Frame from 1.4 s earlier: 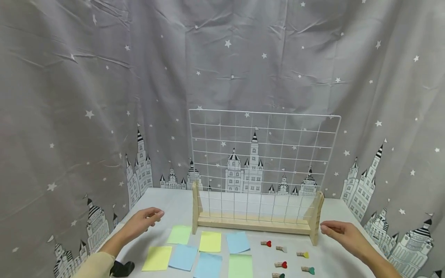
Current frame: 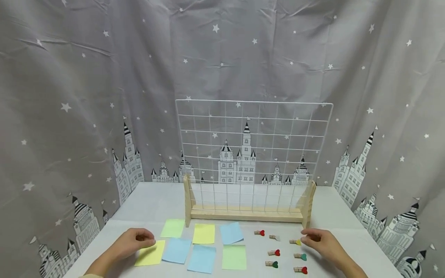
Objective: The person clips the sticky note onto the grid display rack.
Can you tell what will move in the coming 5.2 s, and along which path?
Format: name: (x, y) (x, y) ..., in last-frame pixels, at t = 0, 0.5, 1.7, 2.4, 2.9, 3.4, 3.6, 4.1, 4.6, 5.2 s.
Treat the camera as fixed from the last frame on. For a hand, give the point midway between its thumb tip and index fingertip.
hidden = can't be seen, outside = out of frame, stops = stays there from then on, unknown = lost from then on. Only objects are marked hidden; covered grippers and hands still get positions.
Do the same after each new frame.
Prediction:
yellow sticky note: (151, 253) (150, 254) (151, 248) (147, 245) (149, 233) (162, 218) (168, 208) (181, 197) (191, 185) (202, 169)
wooden clip with yellow heart: (296, 242) (296, 241) (303, 240) (301, 229) (299, 224) (292, 211) (289, 206) (277, 191) (266, 177) (253, 162)
left hand: (147, 239) (145, 244) (144, 236) (139, 232) (139, 221) (148, 206) (152, 200) (162, 190) (173, 175) (184, 160)
right hand: (292, 236) (289, 240) (296, 240) (293, 228) (289, 220) (283, 208) (279, 202) (269, 189) (260, 175) (246, 160)

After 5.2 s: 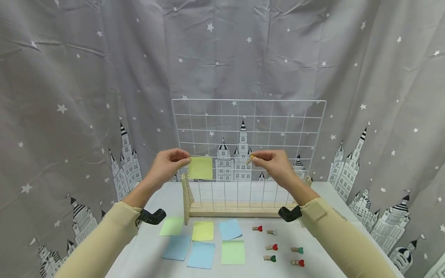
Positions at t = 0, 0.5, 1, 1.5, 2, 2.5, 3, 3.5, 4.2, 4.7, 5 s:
yellow sticky note: (200, 168) (206, 158) (207, 148) (211, 144) (213, 142) stops
wooden clip with yellow heart: (250, 160) (240, 148) (226, 138) (220, 129) (215, 128) (215, 130) (213, 130) stops
left hand: (182, 159) (189, 148) (189, 137) (193, 133) (194, 131) (197, 133) (197, 133) (196, 132) (192, 135) (186, 142) (181, 151)
right hand: (243, 157) (234, 145) (220, 135) (212, 129) (206, 126) (205, 128) (203, 128) (202, 128) (206, 126) (211, 132) (213, 136)

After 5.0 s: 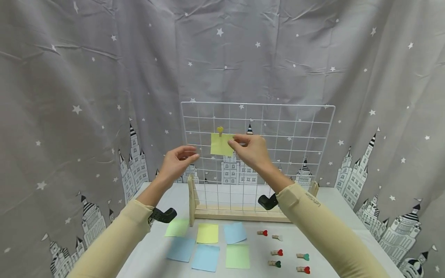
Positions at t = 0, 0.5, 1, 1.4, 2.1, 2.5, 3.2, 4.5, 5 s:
left hand: (190, 153) (183, 169) (177, 178) (168, 185) (162, 199) (165, 203) (164, 210) (169, 217) (165, 219)
right hand: (221, 139) (242, 149) (255, 161) (263, 173) (271, 190) (278, 199) (286, 221) (294, 252) (296, 255)

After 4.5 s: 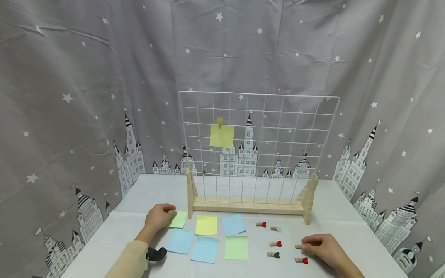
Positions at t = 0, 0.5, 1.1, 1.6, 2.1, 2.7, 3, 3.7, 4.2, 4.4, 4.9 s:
light green sticky note: (177, 219) (176, 220) (176, 219) (175, 216) (171, 208) (178, 199) (183, 197) (200, 192) (212, 186) (216, 184) (224, 179)
wooden clip with teal heart: (300, 247) (301, 247) (302, 241) (304, 236) (305, 228) (303, 215) (301, 207) (292, 192) (286, 181) (284, 177) (275, 170)
left hand: (167, 210) (163, 212) (162, 210) (161, 206) (157, 197) (162, 188) (168, 186) (186, 180) (198, 174) (201, 172) (210, 166)
right hand: (293, 244) (294, 248) (294, 242) (295, 233) (296, 224) (295, 211) (292, 203) (284, 188) (278, 176) (276, 173) (267, 164)

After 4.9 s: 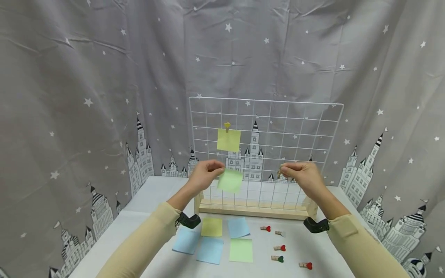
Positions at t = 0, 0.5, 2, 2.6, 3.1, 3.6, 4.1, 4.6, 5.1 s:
light green sticky note: (230, 181) (240, 173) (259, 147) (259, 143) stops
wooden clip with teal heart: (280, 172) (274, 160) (266, 132) (264, 130) (263, 129) stops
left hand: (217, 168) (224, 161) (243, 136) (243, 134) (242, 133) (242, 133) (242, 133) (241, 134) (239, 137)
right hand: (272, 167) (268, 156) (259, 128) (256, 126) (254, 125) (251, 128) (250, 127) (254, 124) (261, 132)

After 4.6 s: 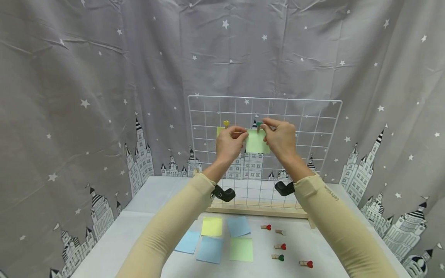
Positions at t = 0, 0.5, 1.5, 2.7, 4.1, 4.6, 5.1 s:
left hand: (239, 133) (237, 136) (221, 150) (201, 166) (187, 199) (183, 211) (180, 221)
right hand: (252, 123) (259, 131) (275, 148) (289, 174) (297, 202) (297, 215) (299, 229)

